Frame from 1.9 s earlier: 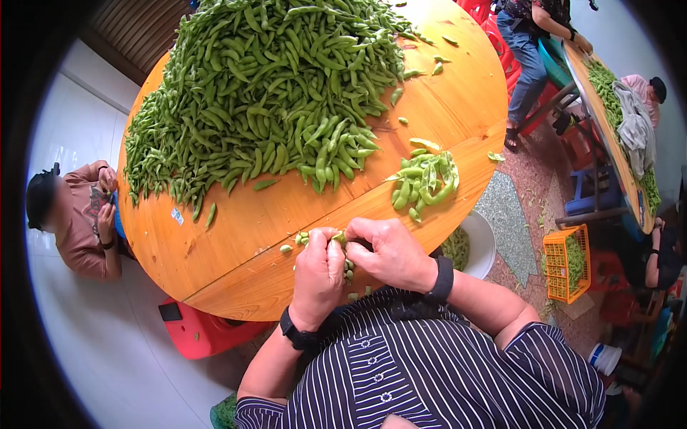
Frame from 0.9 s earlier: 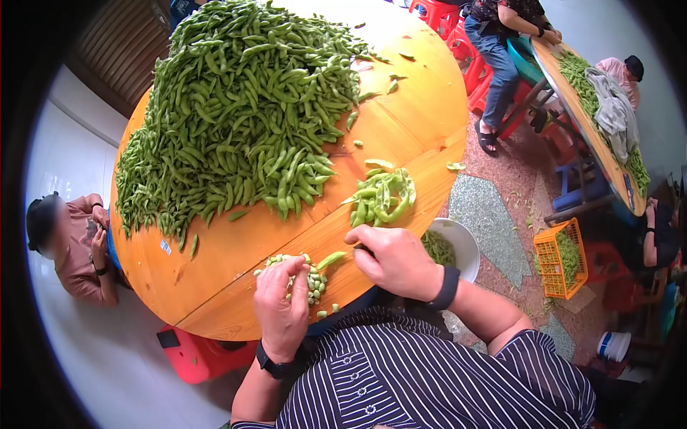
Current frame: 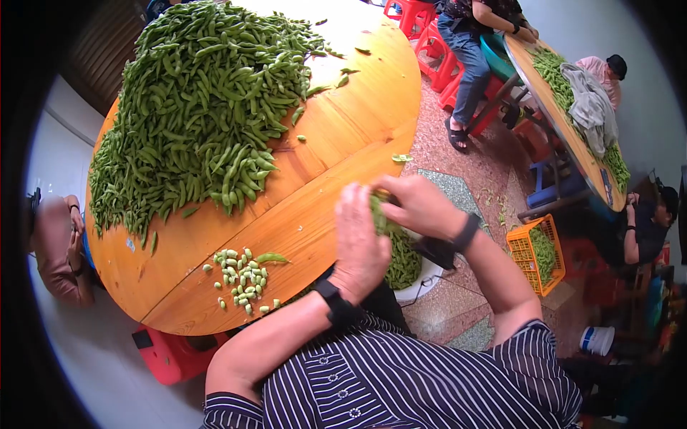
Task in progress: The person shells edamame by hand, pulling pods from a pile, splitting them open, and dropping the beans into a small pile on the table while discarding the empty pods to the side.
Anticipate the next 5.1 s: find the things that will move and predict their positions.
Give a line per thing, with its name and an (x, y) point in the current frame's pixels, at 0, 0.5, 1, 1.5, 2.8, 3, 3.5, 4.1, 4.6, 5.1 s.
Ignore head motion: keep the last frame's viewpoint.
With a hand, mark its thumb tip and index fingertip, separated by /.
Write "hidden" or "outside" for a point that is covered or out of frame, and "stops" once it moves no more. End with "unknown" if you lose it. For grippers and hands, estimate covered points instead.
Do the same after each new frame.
green edamame pod: hidden hidden hidden hidden (215, 223) (220, 249) (228, 248) (237, 254) stops
left hand: (375, 232)/(364, 186) (317, 282)/(310, 247) (217, 224)/(206, 197) (220, 206)/(209, 191) (209, 234)/(209, 224) (217, 260)/(214, 245) (231, 265)/(230, 256) (243, 270)/(236, 266) stops
right hand: (381, 204)/(376, 188) (389, 229)/(379, 224) (256, 235)/(250, 233) (262, 234)/(252, 232) (254, 242)/(249, 237) (234, 259)/(229, 261) (241, 257)/(238, 248) (245, 258)/(246, 254) stops

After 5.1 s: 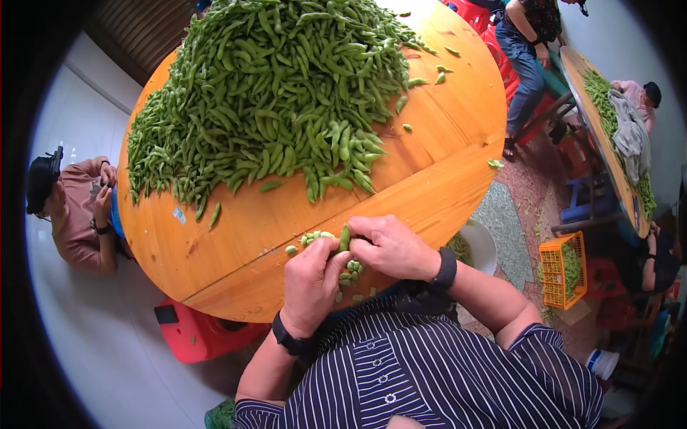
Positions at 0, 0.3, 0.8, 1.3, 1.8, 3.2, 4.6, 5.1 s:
green edamame pod: (345, 239) (341, 237) (341, 235) (341, 240) (346, 238) (345, 247) (424, 187) (424, 187)
green edamame pod: hidden hidden hidden hidden hidden hidden (332, 185) (351, 224)
left hand: (347, 254)/(339, 250) (337, 248)/(345, 247) (334, 243)/(346, 247) (346, 241)/(339, 246) (343, 237)/(347, 246) (331, 235)/(335, 235) (325, 195)/(322, 183) (348, 237)/(344, 231)
right hand: (355, 240)/(356, 239) (354, 244)/(355, 245) (347, 234)/(350, 239) (351, 240)/(357, 245) (353, 238)/(350, 228) (360, 234)/(361, 230) (390, 224)/(379, 213) (369, 230)/(359, 227)

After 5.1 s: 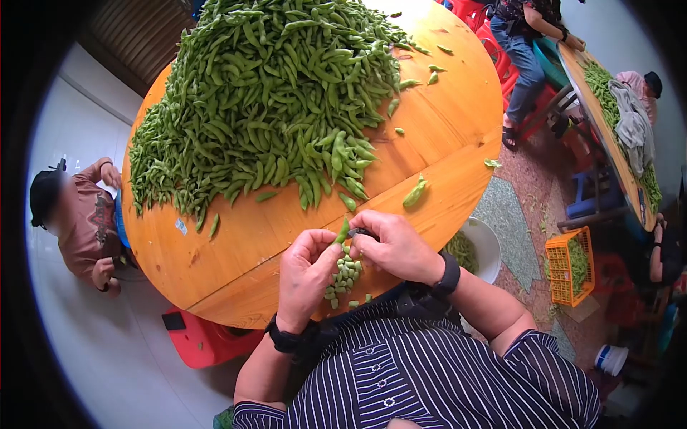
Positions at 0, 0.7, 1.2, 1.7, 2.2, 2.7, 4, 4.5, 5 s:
green edamame pod: (342, 233) (348, 237) (345, 241) (341, 243) (341, 242) (342, 242) (402, 186) stops
short green edamame pod: (347, 202) (347, 202) (347, 202) (347, 202) (347, 202) (347, 202) (346, 211) (348, 240) (352, 249)
left hand: (339, 245)/(336, 239) (345, 252)/(342, 250) (347, 255)/(340, 249) (331, 249)/(340, 249) (337, 244)/(335, 246) (340, 244)/(338, 242) (340, 219)/(344, 203) (343, 250)/(340, 244) (346, 257)/(343, 249)
right hand: (359, 238)/(351, 235) (359, 239)/(352, 232) (356, 243)/(352, 242) (356, 247)/(355, 249) (350, 248)/(355, 247) (348, 251)/(353, 249) (393, 221)/(387, 213) (365, 243)/(359, 235) (358, 250)/(360, 242)

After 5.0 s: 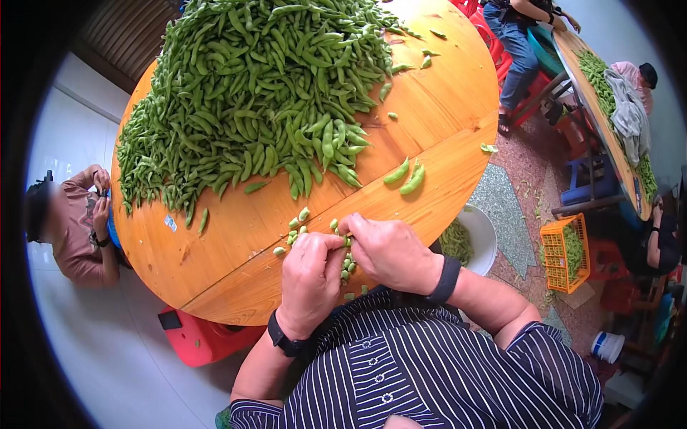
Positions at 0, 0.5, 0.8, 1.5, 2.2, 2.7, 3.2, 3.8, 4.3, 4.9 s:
green edamame pod: (357, 248) (357, 248) (357, 248) (357, 248) (357, 248) (357, 248) (349, 236) (411, 174) stops
short green edamame pod: (346, 240) (339, 243) (337, 241) (329, 235) (337, 227) (405, 167) (394, 161) stops
short green edamame pod: hidden hidden hidden hidden hidden hidden hidden (341, 187) (322, 199) (337, 228)
left hand: (340, 248)/(337, 240) (327, 246)/(332, 241) (328, 243)/(331, 239) (313, 224)/(327, 236) (332, 232)/(332, 231) (349, 253)/(350, 239) (342, 243)/(338, 230) (332, 192)/(331, 184) (315, 206)/(310, 204) (327, 236)/(330, 233)
right hand: (353, 241)/(354, 232) (351, 240)/(345, 240) (350, 244)/(342, 245) (345, 235)/(342, 234) (345, 238)/(347, 235) (415, 179)/(417, 169) (352, 244)/(360, 233) (388, 200)/(384, 188) (361, 217)/(356, 207) (353, 233)/(345, 226)

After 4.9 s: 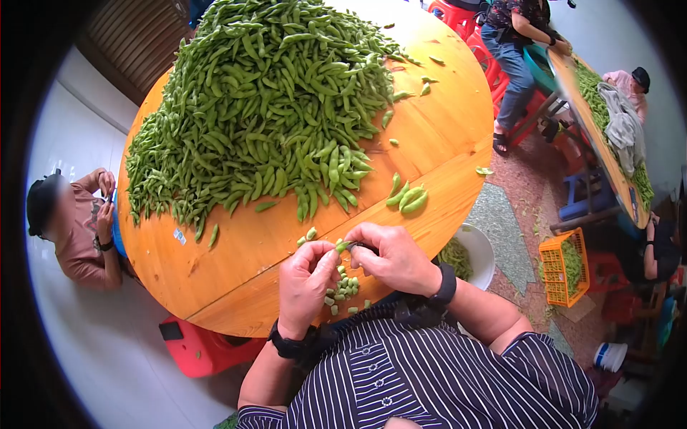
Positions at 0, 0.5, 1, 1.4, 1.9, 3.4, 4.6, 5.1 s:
short green edamame pod: (342, 246) (341, 248) (340, 256) (345, 257) (342, 249) (343, 253) (357, 243) (405, 193)
left hand: (334, 253)/(336, 251) (332, 256)/(333, 255) (332, 254)/(338, 257) (339, 261)/(336, 259) (338, 256)/(338, 252) (340, 264)/(337, 257) (333, 262)/(334, 254) (344, 218)/(341, 197)
right hand: (358, 251)/(350, 245) (354, 246)/(351, 238) (357, 252)/(348, 249) (357, 256)/(349, 254) (349, 245)/(348, 250) (345, 254)/(348, 263) (368, 241)/(369, 238) (413, 199)/(413, 182)

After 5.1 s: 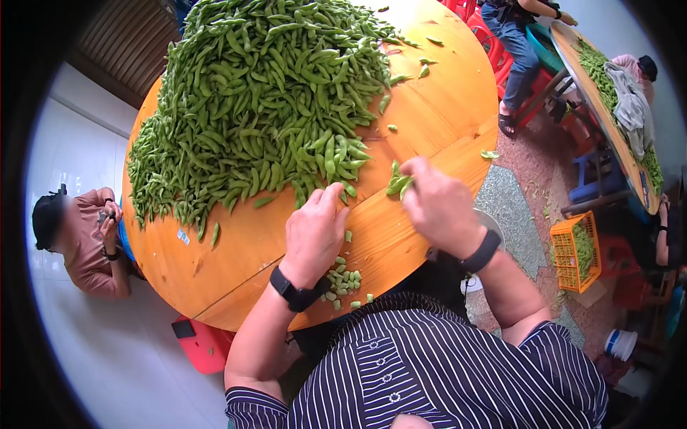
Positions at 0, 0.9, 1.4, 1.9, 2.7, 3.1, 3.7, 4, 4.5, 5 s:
short green edamame pod: (342, 197) (341, 217) (346, 239) (345, 247) (337, 253) (332, 251) (339, 254) (342, 252) (348, 240) (387, 202)
left hand: (342, 211)/(338, 189) (335, 226)/(327, 224) (343, 250)/(344, 240) (337, 256)/(338, 251) (333, 259)/(328, 253) (321, 247)/(331, 256) (330, 244)/(342, 253) (326, 247)/(328, 247) (334, 252)/(332, 243) (305, 206)/(293, 206)
right hand: (412, 188)/(412, 170) (372, 223)/(364, 217) (361, 236)/(357, 231) (358, 242)/(350, 235) (348, 249)/(341, 246) (344, 249)/(342, 245) (342, 249)/(342, 240) (349, 242)/(349, 234) (360, 236)/(362, 229) (392, 199)/(388, 184)

